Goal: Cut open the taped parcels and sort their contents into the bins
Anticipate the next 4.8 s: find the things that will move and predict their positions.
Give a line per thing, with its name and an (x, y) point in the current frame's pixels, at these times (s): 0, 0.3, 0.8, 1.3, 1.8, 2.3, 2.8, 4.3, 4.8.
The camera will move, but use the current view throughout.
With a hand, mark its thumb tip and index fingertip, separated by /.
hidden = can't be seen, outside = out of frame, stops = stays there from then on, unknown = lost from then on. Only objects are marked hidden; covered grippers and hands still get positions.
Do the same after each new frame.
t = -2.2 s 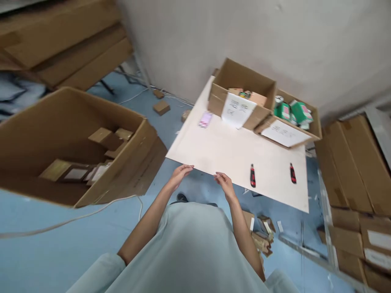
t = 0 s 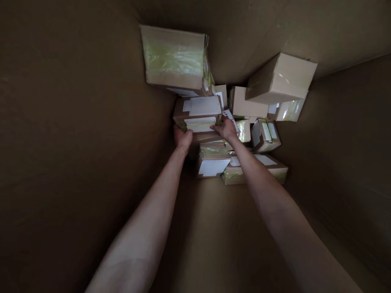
flat taped cardboard parcel with white label: (198, 114) (204, 122) hidden outside outside outside stops
large cardboard parcel with yellow tape and handwriting: (205, 137) (205, 137) (205, 137) (205, 137) (205, 137) (205, 137) (205, 137) (208, 127) (223, 125)
left hand: (191, 130)/(183, 122) (194, 139)/(187, 132) unknown
right hand: (209, 127)/(214, 119) (220, 126)/(222, 119) unknown

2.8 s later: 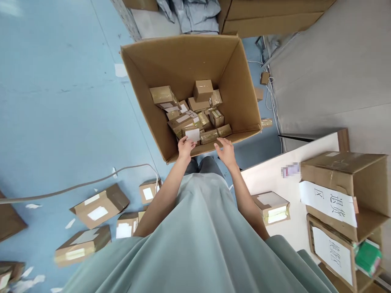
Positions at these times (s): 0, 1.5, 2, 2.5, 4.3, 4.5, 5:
large cardboard parcel with yellow tape and handwriting: (182, 122) (181, 120) (179, 102) (275, 82) (288, 212) stops
left hand: (194, 139)/(189, 135) (178, 130)/(175, 129) (173, 116)/(162, 113) (235, 100)/(224, 73) (201, 143)/(194, 137) (195, 136)/(188, 131) (178, 111)/(164, 100)
right hand: (216, 143)/(215, 138) (196, 119)/(194, 116) (205, 99)/(203, 96) (347, 87)/(344, 59) (233, 137)/(231, 132) (224, 132)/(222, 128) (206, 120)/(205, 118)

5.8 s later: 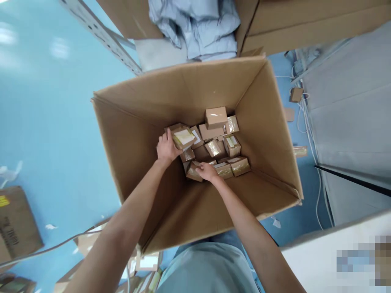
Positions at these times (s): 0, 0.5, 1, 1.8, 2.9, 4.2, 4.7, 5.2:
small oblong cardboard parcel with yellow tape: (181, 138) (315, 259) outside outside outside outside outside outside
left hand: (185, 148)/(170, 130) (274, 270)/(267, 213) outside outside outside outside outside outside
right hand: (196, 169)/(196, 165) outside/(325, 250) outside outside outside outside outside outside

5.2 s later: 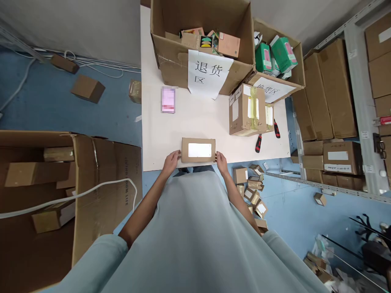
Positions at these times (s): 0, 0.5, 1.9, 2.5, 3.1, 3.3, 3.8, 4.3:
small oblong cardboard parcel with yellow tape: (199, 150) (200, 144) (212, 140) (196, 138) (194, 138) (202, 140) (201, 145) (202, 140)
left hand: (180, 153)/(182, 151) (185, 151)/(183, 147) (215, 156)/(215, 142) (184, 145)/(181, 140) (176, 141)/(174, 139) (187, 144)/(183, 141) (187, 153)/(183, 150) (192, 141)/(183, 132)
right hand: (216, 153)/(212, 152) (215, 152)/(213, 149) (229, 147)/(225, 148) (208, 143)/(206, 141) (205, 140)/(207, 141) (215, 141)/(217, 144) (216, 150)/(217, 153) (223, 141)/(221, 143)

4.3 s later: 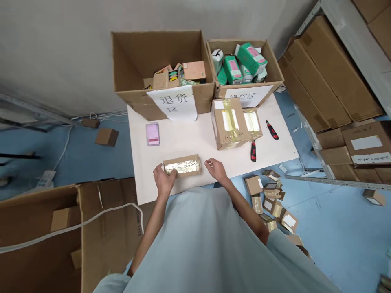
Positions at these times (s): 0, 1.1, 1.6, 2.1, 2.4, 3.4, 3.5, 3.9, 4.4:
small oblong cardboard parcel with yellow tape: (182, 167) (190, 162) (183, 168) (183, 167) (180, 168) (176, 170) (176, 169) (178, 168) (182, 167)
red and black utility knife: (253, 151) (253, 151) (253, 155) (202, 164) (175, 173) (164, 173) (163, 172) (176, 169) (199, 164)
left hand: (174, 169)/(165, 162) (207, 137)/(201, 138) (169, 167)/(162, 168) (169, 172)/(166, 166) (170, 173)/(171, 167) stops
right hand: (206, 162)/(205, 164) (249, 131)/(245, 131) (250, 151)/(251, 148) (204, 167)/(202, 162) (180, 175)/(176, 169) (177, 169)/(169, 167) (177, 169)/(169, 166) (186, 167)/(183, 166) (212, 163)/(203, 161)

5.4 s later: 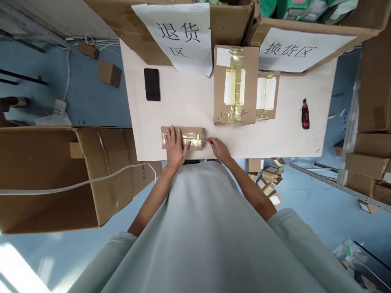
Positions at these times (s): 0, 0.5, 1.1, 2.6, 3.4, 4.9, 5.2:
small oblong cardboard parcel with yellow tape: (183, 138) (177, 138) (172, 134) (173, 134) (175, 133) stops
red and black utility knife: (210, 142) (202, 137) (188, 129) (170, 153) (162, 146) (167, 147) (167, 155)
left hand: (188, 141)/(180, 127) (167, 140)/(159, 124) (155, 132)/(160, 123) (166, 132)/(170, 125) (166, 131)/(170, 125) (167, 133)/(172, 127) (167, 127)/(172, 124)

